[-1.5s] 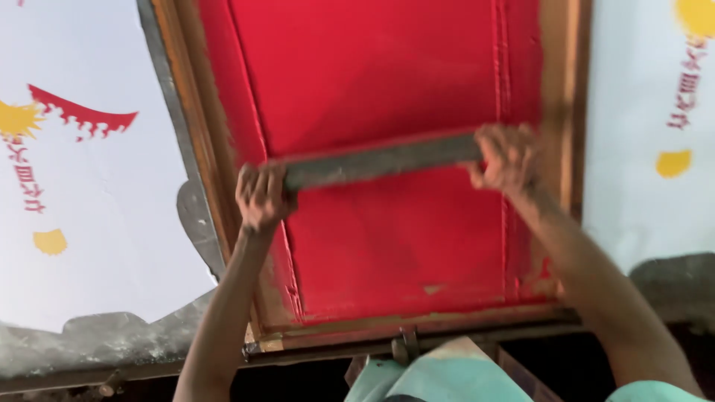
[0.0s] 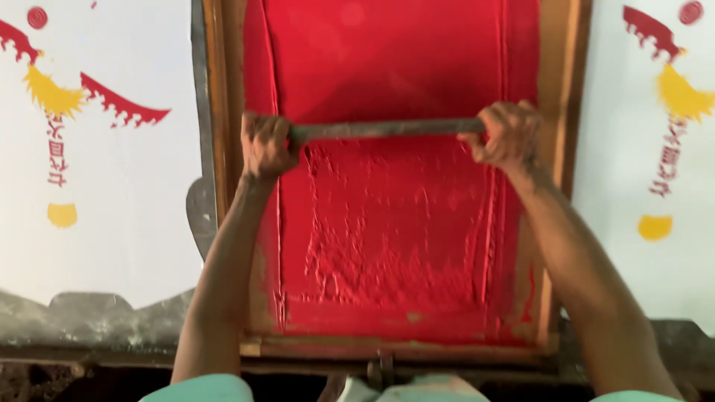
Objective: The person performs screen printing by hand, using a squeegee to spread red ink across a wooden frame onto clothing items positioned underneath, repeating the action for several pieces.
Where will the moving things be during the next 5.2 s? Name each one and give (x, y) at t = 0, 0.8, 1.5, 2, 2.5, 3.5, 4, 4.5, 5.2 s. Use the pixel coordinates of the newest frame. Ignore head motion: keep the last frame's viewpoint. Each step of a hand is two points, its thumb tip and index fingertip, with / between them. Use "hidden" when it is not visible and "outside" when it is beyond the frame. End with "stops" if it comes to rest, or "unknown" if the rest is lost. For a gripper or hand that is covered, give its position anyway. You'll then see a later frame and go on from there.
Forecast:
long gray wooden squeegee: (387, 130) (396, 286) (378, 272) (407, 319) (405, 285) (404, 290) (402, 298) (383, 37) (387, 240)
wooden printing screen frame with red ink: (391, 151) (391, 151) (363, 95) (378, 157) (398, 138) (393, 145) stops
left hand: (299, 124)/(287, 130) (318, 308)/(309, 304) (153, 240)/(153, 242) (145, 309)/(158, 308) (197, 269)/(182, 274) (316, 343)/(318, 332) (310, 326)/(314, 322) (279, 49)/(277, 34) (287, 245)/(294, 235)
right hand: (459, 135)/(488, 136) (466, 312)/(483, 297) (579, 217)/(572, 231) (652, 261)/(634, 272) (614, 251)/(607, 251) (496, 323)/(492, 309) (484, 325)/(501, 316) (469, 33)/(500, 26) (489, 245)/(490, 229)

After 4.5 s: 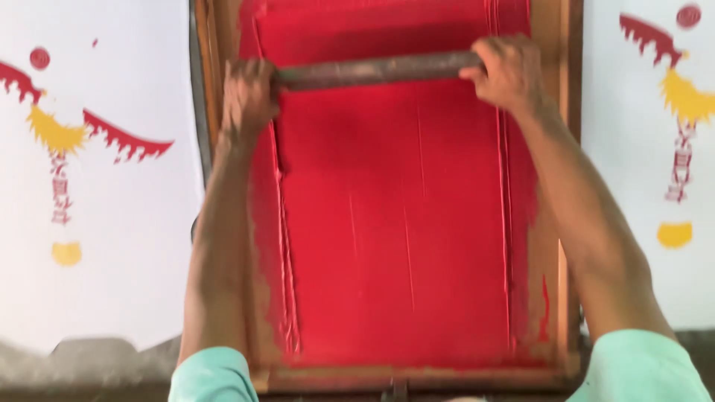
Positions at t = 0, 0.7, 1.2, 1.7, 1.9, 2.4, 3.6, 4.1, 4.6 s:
long gray wooden squeegee: (375, 70) (380, 264) (385, 178) outside (381, 75) (385, 322) (388, 304) (428, 296) (404, 272)
wooden printing screen frame with red ink: (391, 173) (391, 173) (391, 173) (391, 173) (391, 173) (391, 173) (358, 141) (411, 154) (391, 135)
left hand: (276, 84)/(273, 71) (279, 272)/(285, 262) (279, 178)/(282, 178) outside (281, 75)/(265, 78) (297, 324)/(296, 325) (171, 278)/(169, 289) (180, 287)/(184, 288) (201, 258)/(190, 260)
right hand: (455, 71)/(483, 63) (477, 274)/(478, 257) (473, 192)/(490, 176) unknown

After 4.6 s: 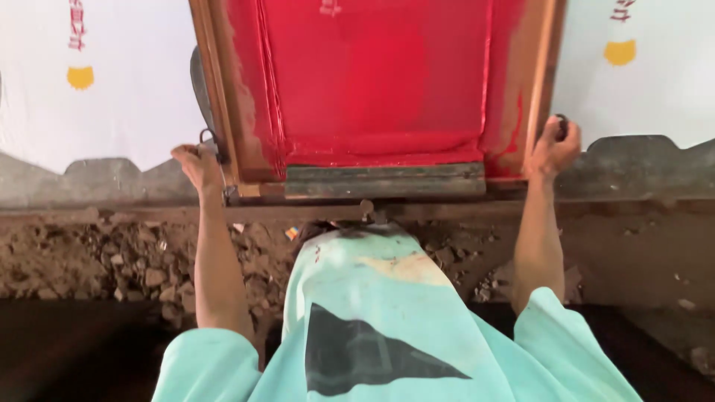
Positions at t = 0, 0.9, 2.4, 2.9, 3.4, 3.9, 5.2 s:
long gray wooden squeegee: (385, 181) (392, 185) outside (365, 96) (369, 18) outside (368, 142)
left hand: (200, 147)/(190, 148) (312, 204)/(309, 186) outside (272, 74)/(275, 64) outside unknown
right hand: (551, 120)/(555, 126) (472, 192)/(472, 176) outside (434, 67)/(453, 68) outside outside (430, 133)/(445, 111)

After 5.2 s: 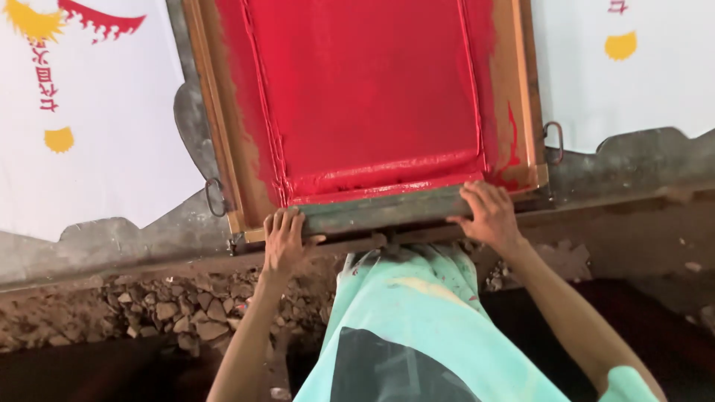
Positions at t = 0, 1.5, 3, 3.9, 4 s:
long gray wooden squeegee: (382, 212) (403, 193) (430, 192) (411, 217) (402, 227)
wooden printing screen frame with red ink: (366, 84) (387, 83) (404, 65) (381, 112) (381, 112)
left hand: (313, 226)/(297, 211) (205, 166)/(197, 172) (289, 217)/(260, 210) (322, 237)/(320, 226) (317, 246)/(314, 237)
right hand: (449, 211)/(463, 188) (588, 103)/(585, 107) (541, 196)/(575, 177) (495, 222)/(496, 207) (478, 229)/(488, 216)

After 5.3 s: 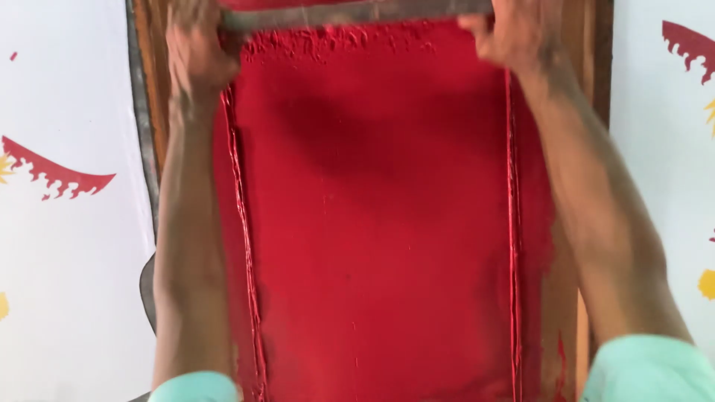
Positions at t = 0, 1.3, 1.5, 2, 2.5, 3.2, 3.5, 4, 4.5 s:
long gray wooden squeegee: (357, 13) (372, 110) (374, 125) (367, 120) (375, 16) (366, 373) (374, 383) outside outside
wooden printing screen frame with red ink: (378, 207) (378, 207) (378, 207) (378, 207) (378, 207) (378, 207) (378, 207) (378, 207) (330, 183)
left hand: (233, 34)/(228, 35) outside (241, 125)/(244, 125) (238, 111)/(236, 112) (237, 18)/(222, 7) (263, 388)/(260, 387) outside outside outside

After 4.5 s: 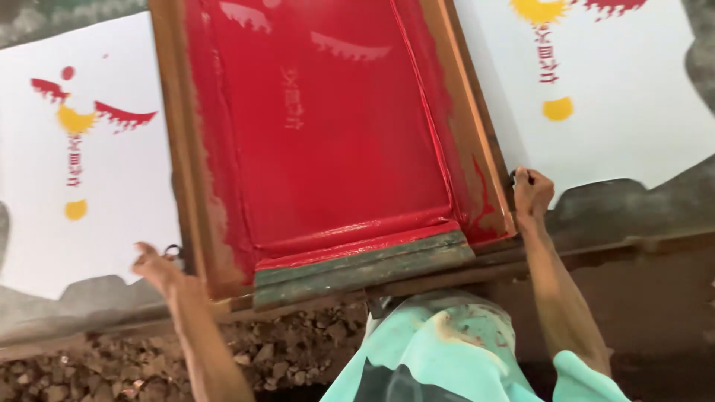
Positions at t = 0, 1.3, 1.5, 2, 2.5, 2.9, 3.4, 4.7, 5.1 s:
long gray wooden squeegee: (363, 270) (406, 255) (416, 252) (425, 223) (412, 238) (382, 125) outside outside (385, 152)
wooden printing screen frame with red ink: (330, 123) (385, 123) (394, 120) (395, 133) stops
left hand: (164, 242)/(174, 247) (231, 245)/(226, 246) (235, 242)/(226, 244) (336, 241)/(334, 227) (329, 244)/(326, 236) (297, 125)/(297, 123) outside outside (299, 145)/(295, 145)
right hand: (523, 167)/(523, 178) (571, 173)/(573, 169) (573, 177)/(581, 167) (506, 219)/(502, 202) (474, 217)/(485, 207) (437, 96)/(451, 86) outside unknown

